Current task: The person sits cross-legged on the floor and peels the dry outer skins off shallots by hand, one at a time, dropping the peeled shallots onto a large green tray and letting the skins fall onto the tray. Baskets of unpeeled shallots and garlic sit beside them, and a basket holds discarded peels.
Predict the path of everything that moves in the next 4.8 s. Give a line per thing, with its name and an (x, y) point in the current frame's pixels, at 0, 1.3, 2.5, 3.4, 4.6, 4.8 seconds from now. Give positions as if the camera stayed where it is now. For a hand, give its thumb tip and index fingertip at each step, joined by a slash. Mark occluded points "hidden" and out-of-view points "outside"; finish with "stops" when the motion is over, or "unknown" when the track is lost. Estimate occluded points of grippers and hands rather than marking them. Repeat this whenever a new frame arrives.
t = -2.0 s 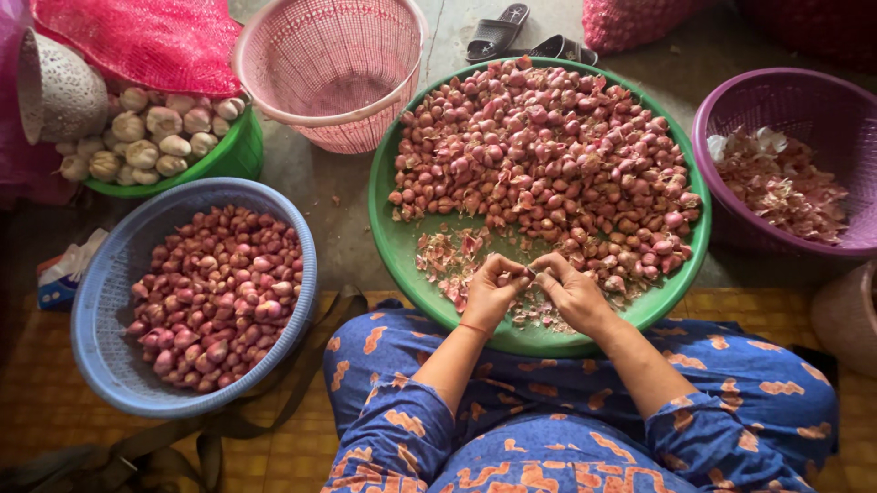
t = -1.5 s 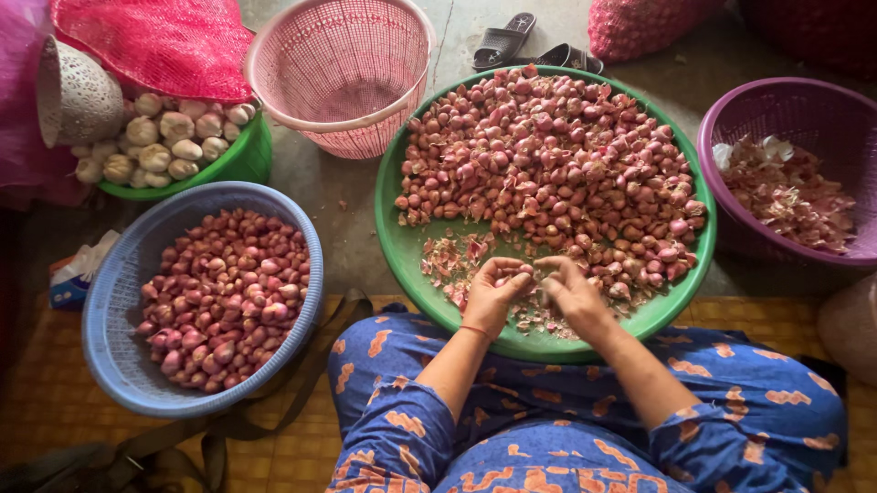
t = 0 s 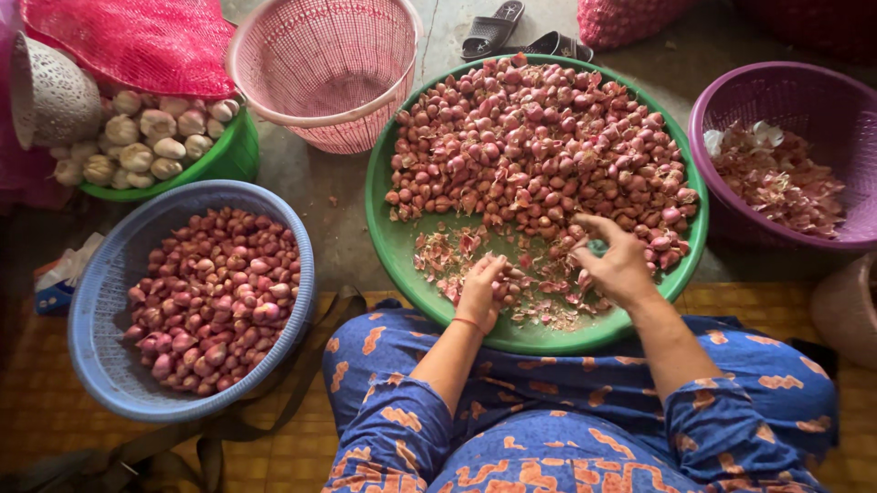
small knife with teal handle: (592, 245) (543, 275) (558, 242) (515, 220) (540, 272) (517, 249)
small pink shallot: (577, 234) (534, 274) (532, 263) (498, 282) hidden hidden
left hand: (500, 256)/(503, 266) (530, 274)/(527, 272) (525, 267)/(524, 263) (476, 254)/(513, 256) (519, 257)/(517, 252) (476, 257)/(485, 254)
right hand: (577, 250)/(578, 223) (544, 282)/(540, 269) (535, 254)/(539, 233) (525, 218)/(515, 207) (534, 256)/(522, 253) (511, 266)/(499, 244)

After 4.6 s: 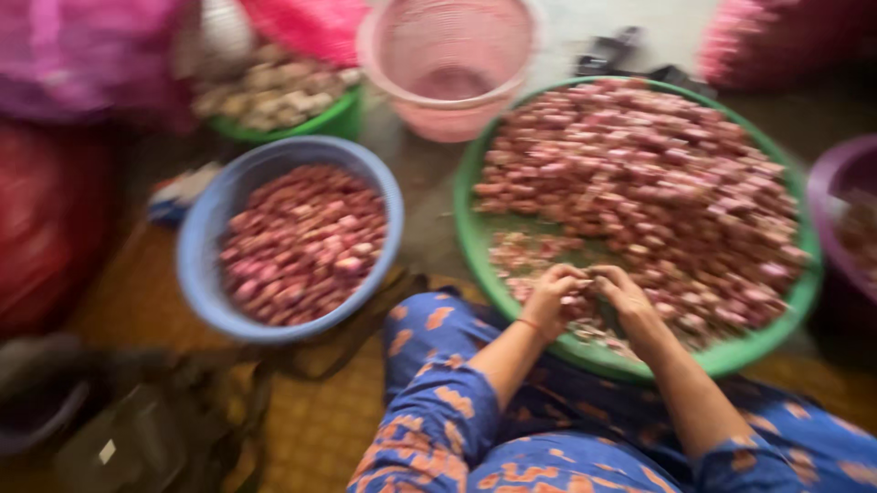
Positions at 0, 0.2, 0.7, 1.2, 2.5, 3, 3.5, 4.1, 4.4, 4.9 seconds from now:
small knife with teal handle: (603, 299) (584, 270) (633, 283) (623, 281) (594, 295) (651, 277) (616, 267) (606, 292) (601, 289) (597, 291)
small pink shallot: hidden hidden hidden (552, 280) (585, 292) (574, 292) hidden hidden hidden hidden
small pink shallot: hidden hidden hidden hidden hidden hidden (592, 271) (583, 287) stops
left hand: (583, 278)/(582, 273) (540, 268)/(550, 266) (549, 225)/(556, 216) (556, 280)/(545, 272) (583, 297)/(579, 288) (568, 282)/(566, 278) (578, 283)/(583, 270) (574, 284)/(573, 281) (576, 279)/(572, 278) (582, 279)/(577, 280)
right hand: (601, 280)/(587, 275) (574, 285)/(567, 261) (612, 279)/(610, 265) (603, 286)/(602, 270) (593, 296)/(587, 290) (634, 266)/(638, 263) (597, 270)/(607, 263) (590, 290)/(591, 281) (605, 295)/(598, 276) (597, 290)/(589, 279)

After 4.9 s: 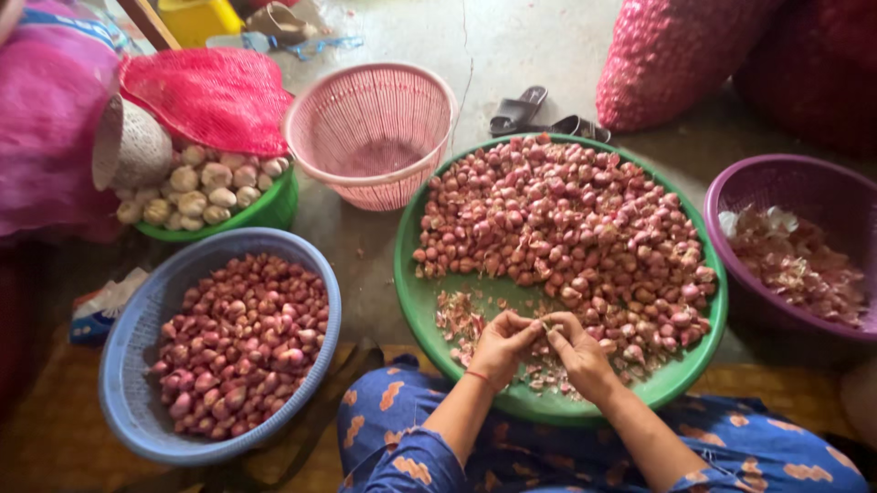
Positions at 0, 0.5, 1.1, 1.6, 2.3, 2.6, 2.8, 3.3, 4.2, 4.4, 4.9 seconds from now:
small knife with teal handle: (551, 331) (560, 337) (556, 333) (557, 337) (576, 345) (559, 340) (563, 337) (563, 343) (595, 325) (576, 295) (563, 313)
small pink shallot: (540, 325) (543, 323) (539, 327) (539, 327) (537, 325) (539, 328) (540, 325) (537, 322) (527, 337) (517, 342) hidden
small pink shallot: hidden hidden hidden hidden hidden hidden hidden hidden hidden (569, 291) (548, 321)
left hand: (535, 322)/(531, 323) (537, 328)/(536, 321) (539, 336)/(532, 325) (535, 330)/(537, 319) (538, 336)/(534, 313) (539, 340)/(532, 312) (537, 336)/(535, 313) (528, 326)/(528, 315) (518, 326)/(522, 323) (516, 317)/(520, 323) (537, 327)/(537, 319)
right hand: (550, 330)/(541, 321) (560, 326)/(549, 316) (562, 339)/(549, 326) (559, 337)/(544, 325) (573, 325)/(562, 314) (558, 336)/(545, 322) (566, 330)/(552, 318) (567, 331)/(555, 316) (576, 320)/(573, 308) (569, 299)/(575, 282) (547, 324)/(545, 322)

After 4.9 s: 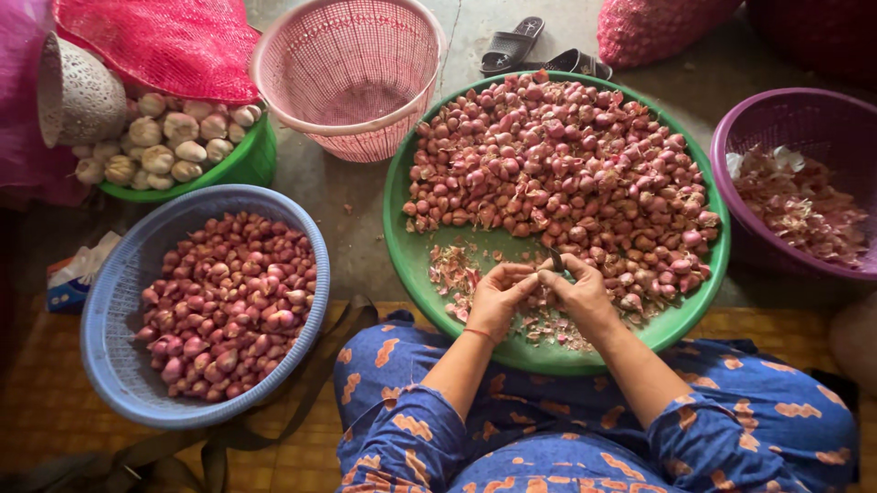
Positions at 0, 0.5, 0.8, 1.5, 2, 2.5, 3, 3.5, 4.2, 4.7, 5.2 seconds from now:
small knife with teal handle: (558, 263) (545, 278) (546, 283) (554, 277) (553, 279) (548, 284) (571, 292) (568, 274) (614, 269) (562, 258) (545, 255)
left hand: (531, 278)/(531, 269) (529, 279)/(525, 275) (535, 283)/(533, 279) (530, 272)/(529, 269) (526, 272)/(526, 270) (538, 284)/(537, 278) (534, 283)/(538, 272) (450, 242)/(439, 236) (531, 304)/(530, 298) (544, 279)/(541, 270) (537, 272)/(535, 262)
right hand: (541, 274)/(540, 272) (545, 287)/(543, 270) (550, 281)/(546, 274) (541, 283)/(546, 253) (559, 283)/(546, 270) (550, 282)/(544, 282) (567, 267)/(557, 271) (553, 273)/(553, 261) (603, 268)/(604, 253) (571, 268)/(569, 253) (546, 268)/(555, 254)

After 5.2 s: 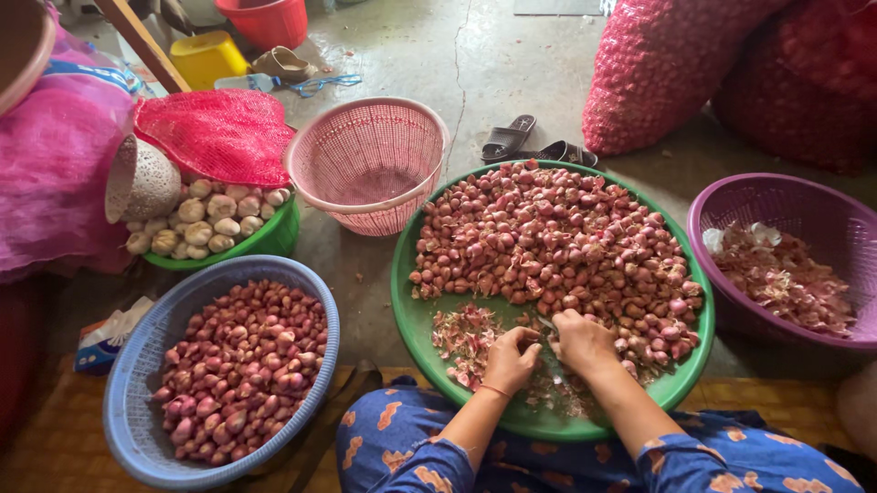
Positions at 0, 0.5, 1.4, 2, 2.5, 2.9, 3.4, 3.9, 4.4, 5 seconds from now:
small knife with teal handle: (548, 326) (561, 330) (549, 349) (548, 351) (552, 351) (549, 351) (557, 346) (559, 362) (622, 350) (576, 352)
small pink shallot: hidden (543, 330) (540, 347) (535, 346) (537, 345) (537, 347) (539, 343) (538, 343) (530, 361) hidden
right hand: (550, 339)/(558, 325) (541, 343)/(544, 328) (552, 358)/(548, 346) (552, 358)/(543, 345) (553, 354)/(540, 342) (555, 356)/(543, 341) (562, 351)/(546, 338) (564, 353)/(548, 338) (604, 354)/(607, 342) (559, 356)/(552, 344)

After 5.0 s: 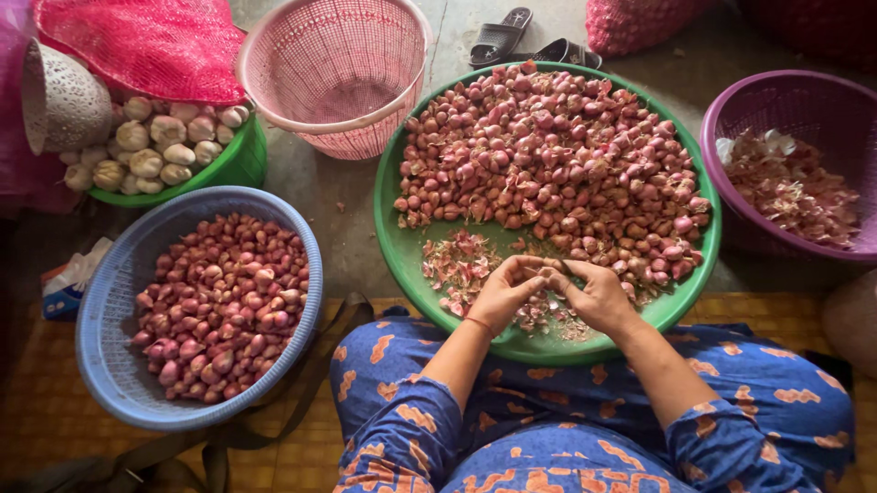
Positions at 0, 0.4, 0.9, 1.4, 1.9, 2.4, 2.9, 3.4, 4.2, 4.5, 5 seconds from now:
small knife with teal handle: (569, 273) (573, 267) (574, 264) (569, 276) (580, 261) (552, 277) (553, 282) (576, 288) (558, 281) (566, 277) (561, 274)
left hand: (542, 278)/(544, 265) (539, 273)/(548, 271) (545, 282)/(548, 272) (559, 293)/(550, 281) (540, 277)/(542, 273) (541, 277)/(536, 273) (547, 284)/(538, 280) (544, 285)/(539, 277) (543, 291)/(529, 266) (548, 293)/(536, 268) (552, 293)/(548, 275)
right hand: (552, 278)/(545, 266) (555, 273)/(553, 264) (554, 267)/(553, 272) (552, 271)/(552, 273) (562, 260)/(558, 267) (557, 287)/(552, 264) (553, 285)/(552, 275) (570, 271)/(557, 266) (562, 278)/(551, 264) (549, 285)/(552, 267) (551, 282)/(550, 272)

